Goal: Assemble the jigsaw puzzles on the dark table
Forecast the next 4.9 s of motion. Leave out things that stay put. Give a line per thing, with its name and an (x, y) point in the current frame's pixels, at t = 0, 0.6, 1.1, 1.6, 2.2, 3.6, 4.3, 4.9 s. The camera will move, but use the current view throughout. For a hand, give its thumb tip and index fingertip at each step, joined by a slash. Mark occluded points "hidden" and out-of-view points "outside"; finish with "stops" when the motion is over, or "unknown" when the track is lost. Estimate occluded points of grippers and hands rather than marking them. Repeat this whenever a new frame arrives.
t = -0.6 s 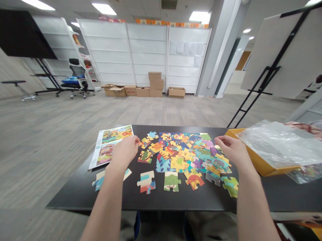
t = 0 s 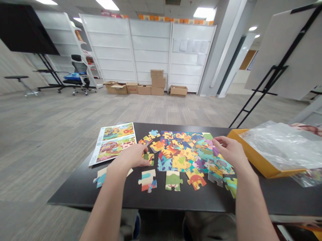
yellow, gray and teal puzzle piece: hidden hidden hidden hidden (224, 161) (227, 160) (230, 159) (255, 169)
light blue and yellow puzzle piece: hidden hidden hidden (233, 154) (230, 154) hidden hidden (256, 163)
left hand: (147, 162)/(147, 153) (150, 183)/(153, 169) (148, 190)/(153, 174) (147, 187)/(153, 173) (146, 185)/(153, 171) (160, 176)/(163, 166) (160, 176)/(163, 165) (163, 172)/(164, 163)
right hand: (213, 141)/(212, 143) (213, 140)/(212, 142) (216, 139)/(214, 141) (230, 142)/(228, 144) (224, 154)/(225, 153) (222, 168)/(215, 154) (224, 167)/(218, 154) (249, 167)/(243, 162)

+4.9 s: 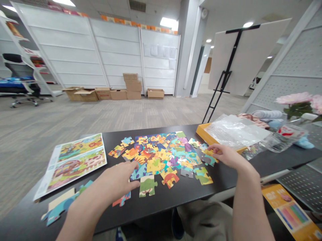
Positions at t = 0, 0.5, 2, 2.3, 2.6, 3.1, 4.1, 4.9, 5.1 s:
teal and orange corner puzzle piece: hidden hidden hidden hidden hidden (174, 145) (177, 143) (150, 151) (139, 157)
yellow, gray and teal puzzle piece: (209, 157) (214, 163) (209, 174) stops
left hand: (135, 181)/(137, 171) (138, 177)/(137, 170) (136, 164)/(135, 164) (143, 160)/(142, 155) (143, 161)/(141, 156) (134, 165)/(137, 159) (135, 167)/(136, 159) (148, 162)/(147, 142) (140, 165)/(141, 147)
right hand: (212, 156)/(208, 152) (214, 159)/(208, 154) (197, 142)/(198, 141) (189, 137)/(189, 133) (174, 141)/(173, 140) (174, 146)/(176, 145) (179, 144)/(179, 139) (153, 154)/(157, 152) (141, 163)/(146, 159)

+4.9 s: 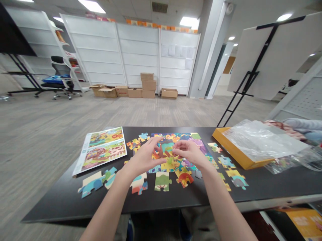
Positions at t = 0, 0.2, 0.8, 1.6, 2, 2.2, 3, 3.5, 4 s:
teal and orange corner puzzle piece: (168, 148) (157, 153) (154, 162) (156, 155) (152, 161) (152, 164) stops
left hand: (164, 158)/(164, 139) (157, 160)/(159, 144) (152, 173)/(156, 155) (156, 161)/(158, 146) (151, 166)/(155, 152) (149, 170)/(155, 158) (150, 173)/(155, 162) stops
right hand: (171, 152)/(174, 150) (159, 158)/(163, 156) (160, 160)/(157, 158) (167, 164)/(164, 160) (168, 164)/(166, 161) (168, 164)/(166, 161) (169, 165)/(166, 161) (166, 195)/(167, 179) (167, 201)/(166, 179)

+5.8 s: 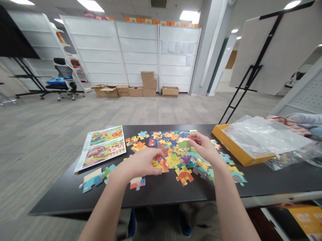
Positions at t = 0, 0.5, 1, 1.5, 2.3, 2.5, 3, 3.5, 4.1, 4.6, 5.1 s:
green treetop puzzle piece: (185, 144) (184, 143) (185, 139) (184, 140) (185, 136) (183, 138) (178, 142) (152, 133) stops
yellow and orange lion mane puzzle piece: (160, 164) (161, 183) stops
orange multicolored puzzle piece: (157, 135) (157, 135) (158, 136) (121, 130) hidden hidden hidden hidden hidden hidden hidden
left hand: (158, 170)/(162, 160) (160, 162)/(162, 160) (157, 140)/(159, 134) (122, 135)/(122, 130) (168, 147)/(172, 137) (169, 146)/(174, 137) (179, 150)/(186, 138) (154, 136)/(152, 132) (153, 138)/(153, 133) (153, 134)/(153, 126) (125, 166)/(129, 156)
right hand: (188, 140)/(188, 140) (188, 139)/(188, 138) (189, 136)/(189, 136) (188, 137)/(188, 136) (189, 133)/(190, 133) (188, 134)/(187, 134) (182, 139)/(182, 139) (183, 139)/(182, 139) (183, 140)/(183, 141) (182, 140)/(183, 141) (185, 140)/(185, 141)

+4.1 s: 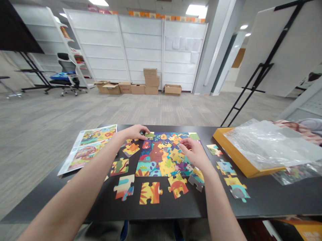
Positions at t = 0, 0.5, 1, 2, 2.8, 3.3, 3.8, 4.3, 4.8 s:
green, yellow and red striped puzzle piece: (120, 167) (120, 167) (117, 168) (139, 152) (159, 152) (162, 145) (167, 146) (194, 132) (196, 145)
left hand: (148, 140)/(149, 134) (147, 136)/(148, 127) (112, 172)/(119, 160) (140, 153)/(140, 146) (155, 157)/(152, 154) (163, 153)/(164, 138) (164, 153)/(166, 139) (164, 153)/(166, 139) (162, 152)/(165, 145)
right hand: (179, 145)/(180, 146) (178, 145)/(179, 146) (182, 145)/(182, 146) (170, 149)/(170, 150) (165, 153)/(168, 149) (167, 143)/(171, 139) (174, 136)/(174, 137) (195, 128)/(197, 129) (196, 143)/(201, 143)

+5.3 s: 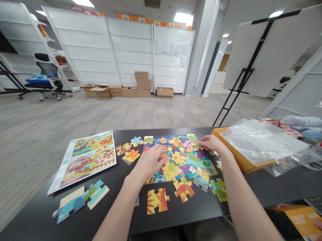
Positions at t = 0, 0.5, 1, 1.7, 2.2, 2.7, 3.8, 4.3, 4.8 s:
yellow and orange patterned puzzle piece: hidden hidden (187, 144) (187, 144) (182, 144) (172, 143) (176, 147) (172, 156) (172, 155)
left hand: (165, 156)/(168, 150) (164, 155)/(166, 151) (164, 156)/(166, 154) (162, 156)/(163, 156) (163, 157)/(164, 157) (169, 152)/(169, 149) (171, 151)/(167, 151) (167, 148)/(162, 144) (165, 147)/(162, 147)
right hand: (196, 143)/(200, 143) (196, 143)/(197, 142) (194, 144)/(195, 143) (188, 143)/(190, 144) (181, 151)/(182, 146) (174, 150)/(172, 139) (177, 137)/(176, 139) (171, 157)/(169, 155) (170, 154)/(172, 153)

